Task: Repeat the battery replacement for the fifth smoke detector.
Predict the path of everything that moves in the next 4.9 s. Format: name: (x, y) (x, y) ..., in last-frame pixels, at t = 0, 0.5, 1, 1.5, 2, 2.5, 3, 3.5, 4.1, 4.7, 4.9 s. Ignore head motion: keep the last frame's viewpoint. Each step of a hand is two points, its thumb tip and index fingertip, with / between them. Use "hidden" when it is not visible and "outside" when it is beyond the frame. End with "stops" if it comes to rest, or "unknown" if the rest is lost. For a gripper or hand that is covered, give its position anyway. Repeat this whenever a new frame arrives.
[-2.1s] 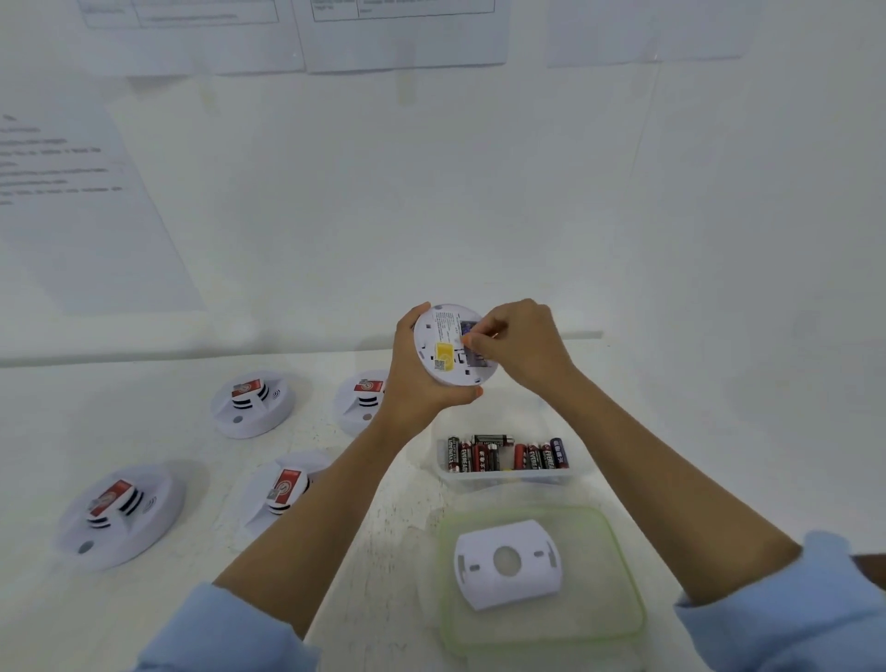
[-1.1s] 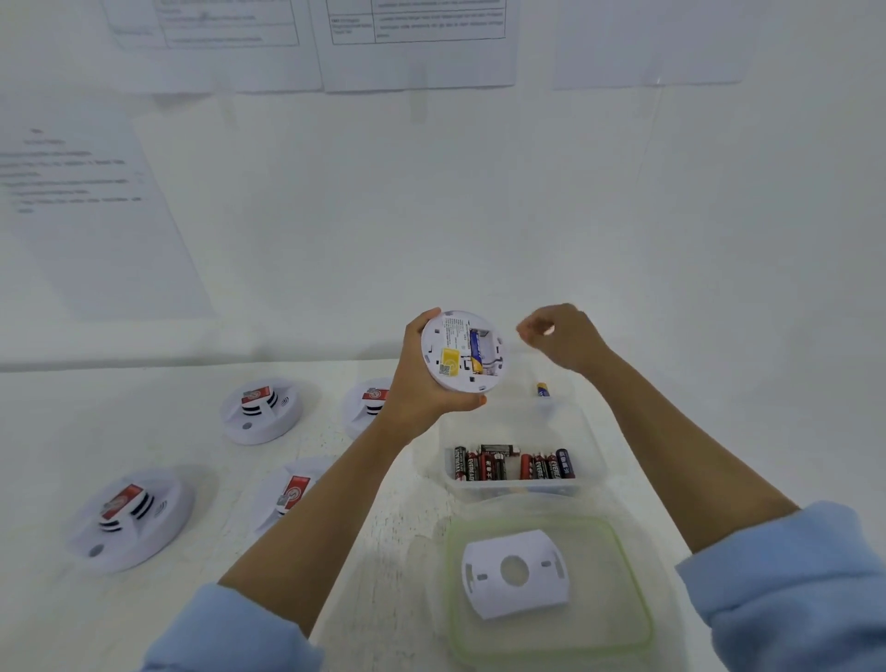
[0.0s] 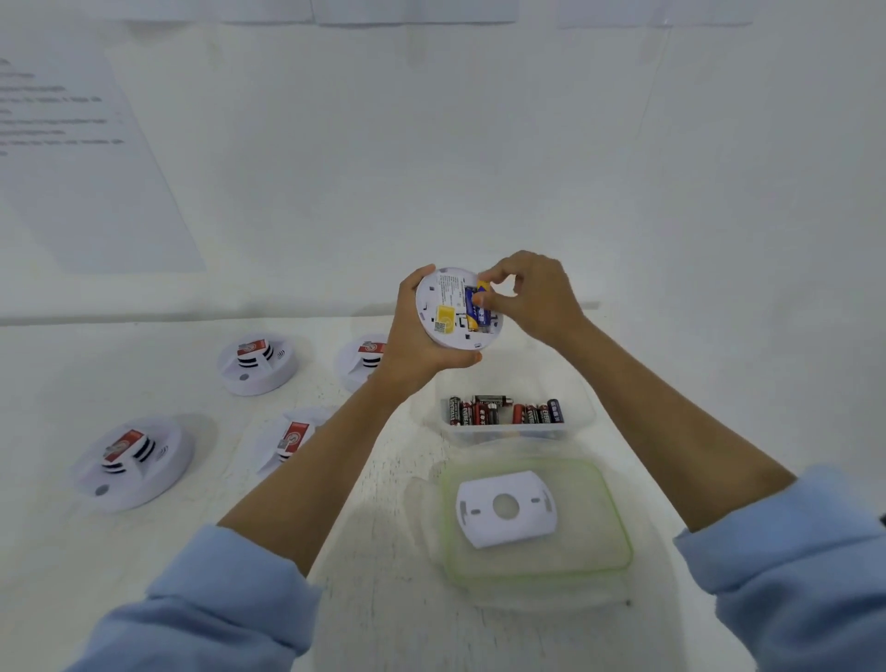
round white smoke detector: (458, 309) (446, 336) (431, 407) (422, 433) (444, 359) (466, 338) (476, 330) (476, 323) (492, 312) (268, 342) (197, 353)
white mounting plate: (507, 507) (507, 507) (507, 507) (503, 512) (454, 354) (469, 335) (478, 326) (478, 320) hidden hidden hidden
blue and yellow battery: (471, 310) (463, 336) (449, 409) (440, 433) hidden hidden hidden hidden hidden hidden hidden
blue and yellow battery: (483, 302) (468, 341) (460, 439) (453, 468) hidden hidden hidden hidden hidden hidden hidden
left hand: (476, 363)/(439, 279) (467, 396)/(431, 304) (457, 482)/(413, 367) (445, 505)/(399, 387) (474, 419)/(431, 318) (485, 395)/(452, 300) (506, 383)/(457, 294) (506, 375)/(456, 287) (517, 360)/(464, 250) (257, 368)/(245, 308) (183, 376)/(175, 314)
right hand: (476, 294)/(479, 278) (476, 327)/(466, 319) (515, 515)/(496, 465) (510, 549)/(492, 475) (453, 387)/(453, 324) (470, 367)/(454, 305) (477, 352)/(466, 299) (474, 341)/(468, 288) (485, 329)/(501, 256) (261, 379)/(292, 304) (181, 388)/(227, 315)

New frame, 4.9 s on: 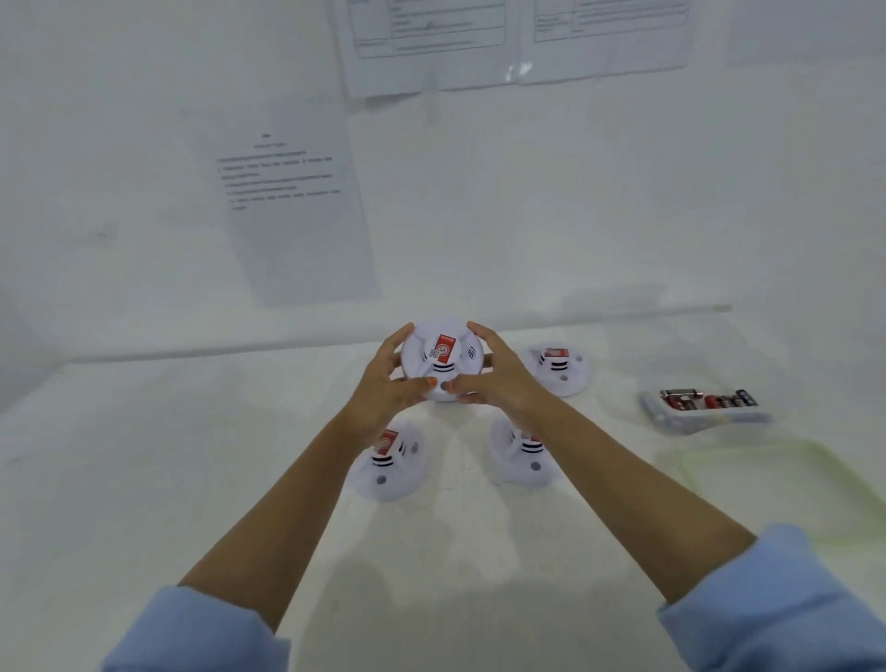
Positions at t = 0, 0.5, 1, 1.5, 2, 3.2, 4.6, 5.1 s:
round white smoke detector: (443, 359) (352, 362) (342, 368) stops
left hand: (436, 378)/(416, 328) (347, 386)/(334, 338) (337, 391)/(330, 346) (340, 391)/(330, 348) (338, 388)/(328, 347) stops
right hand: (443, 387)/(459, 326) (349, 384)/(372, 336) (342, 391)/(359, 374) (342, 396)/(366, 348) (347, 395)/(369, 345) (353, 391)/(356, 355) stops

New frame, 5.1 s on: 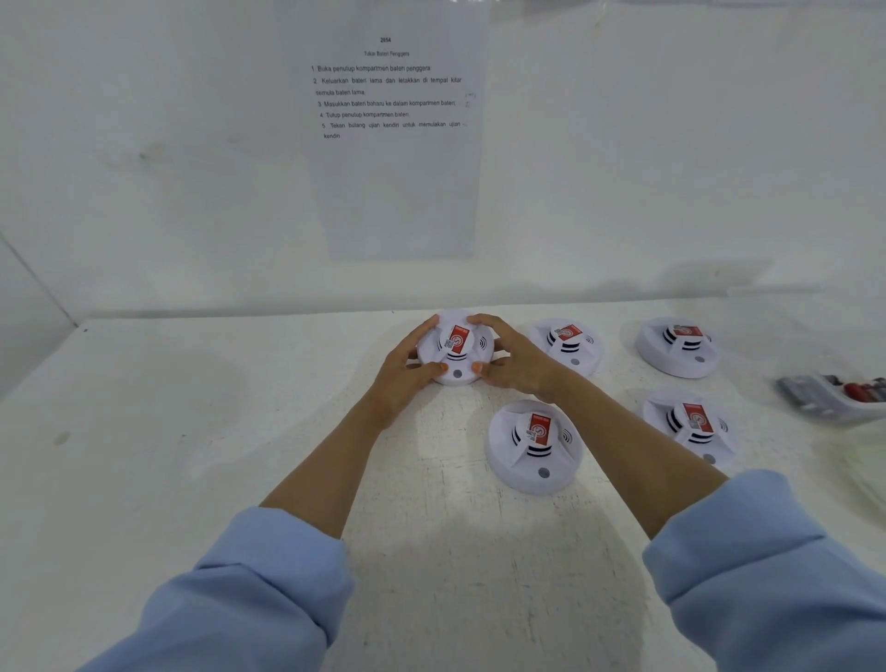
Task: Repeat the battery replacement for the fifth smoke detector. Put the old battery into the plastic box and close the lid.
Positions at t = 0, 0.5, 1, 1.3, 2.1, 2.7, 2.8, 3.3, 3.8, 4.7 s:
small clear lid with green rim: hidden hidden hidden hidden hidden outside outside outside outside (805, 289)
left hand: (444, 362)/(436, 320) (444, 362)/(436, 320) (451, 359)/(435, 324) (449, 355)/(440, 330) (637, 329)/(618, 307) (837, 396)/(814, 364) (858, 418)/(843, 387) (846, 507)/(873, 489) outside (779, 288)/(749, 269)
right hand: (473, 368)/(469, 326) (474, 369)/(470, 327) (476, 369)/(471, 327) (469, 364)/(469, 333) (669, 332)/(655, 306) outside/(862, 366) outside outside outside (881, 287)/(864, 272)

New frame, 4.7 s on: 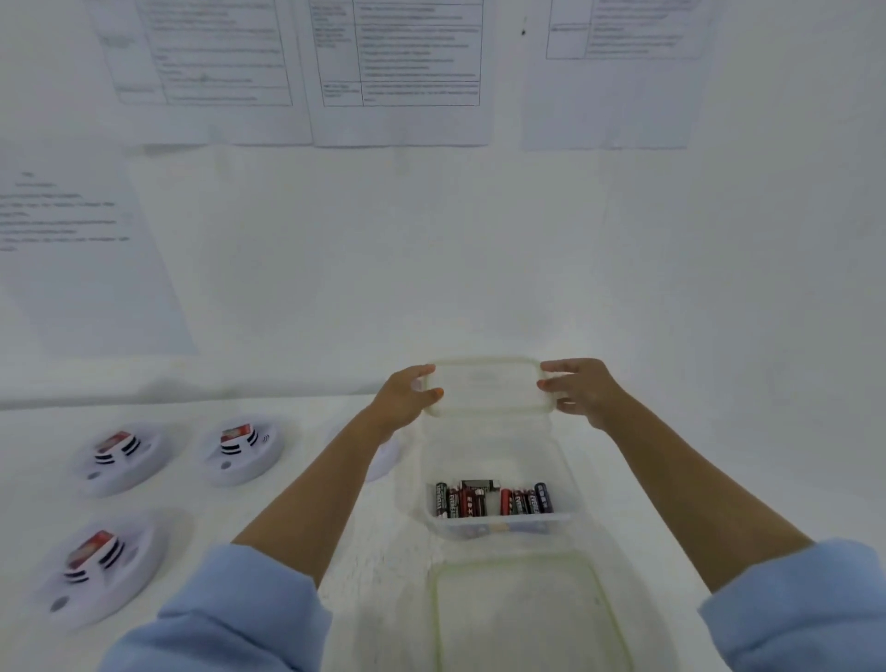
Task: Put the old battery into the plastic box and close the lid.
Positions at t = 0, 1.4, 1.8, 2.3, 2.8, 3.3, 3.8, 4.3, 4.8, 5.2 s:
left hand: (441, 388)/(434, 366) (440, 397)/(426, 377) (429, 401)/(423, 386) (427, 407)/(420, 386) (424, 398)/(409, 386) (425, 397)/(401, 380) (466, 435)/(475, 384) (464, 435)/(480, 376) (470, 429)/(477, 388) (478, 415)/(474, 387)
right hand: (537, 387)/(539, 370) (532, 394)/(528, 375) (532, 399)/(528, 376) (533, 402)/(526, 382) (530, 398)/(531, 385) (533, 397)/(529, 369) (481, 372)/(473, 359) (481, 370)/(464, 362) (481, 372)/(469, 358) (498, 402)/(483, 384)

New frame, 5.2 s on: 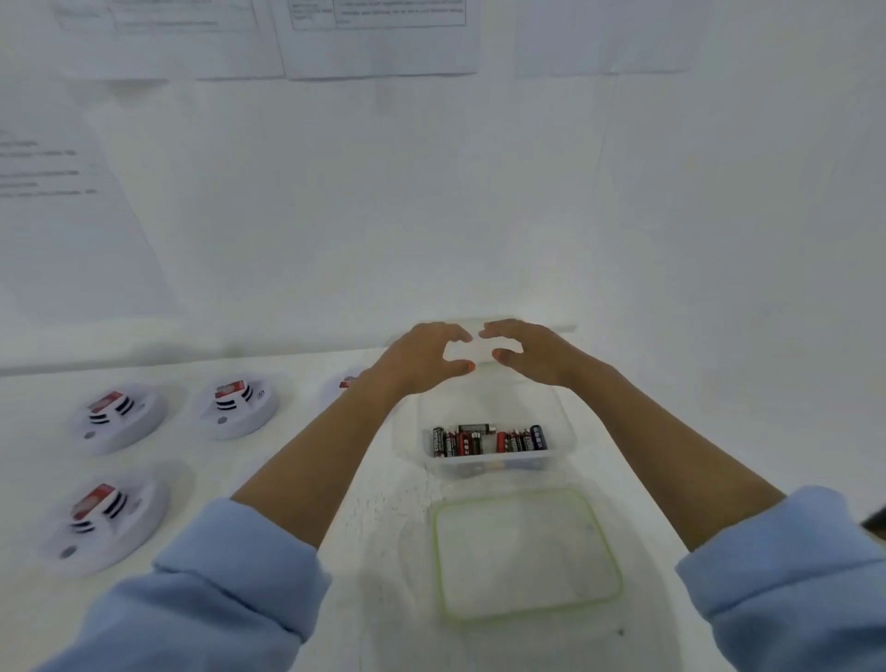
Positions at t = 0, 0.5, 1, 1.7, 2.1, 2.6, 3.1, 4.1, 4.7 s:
large clear lid with green rim: (523, 554) (523, 554) (518, 544) (514, 436) (495, 409) (493, 422) (492, 427) (491, 427) (491, 436)
left hand: (474, 363)/(469, 336) (477, 458)/(467, 422) (395, 584)/(452, 554) (427, 422)/(429, 394) (448, 404)/(439, 378) (438, 425)/(440, 399) (441, 430)/(438, 401) (455, 423)/(455, 378) (496, 484)/(495, 427)
right hand: (494, 350)/(478, 333) (549, 455)/(529, 424) (655, 569)/(578, 536) (593, 426)/(601, 387) (553, 389)/(546, 379) (548, 408)/(540, 395) (552, 411)/(541, 398) (547, 395)/(514, 374) (485, 403)/(461, 397)

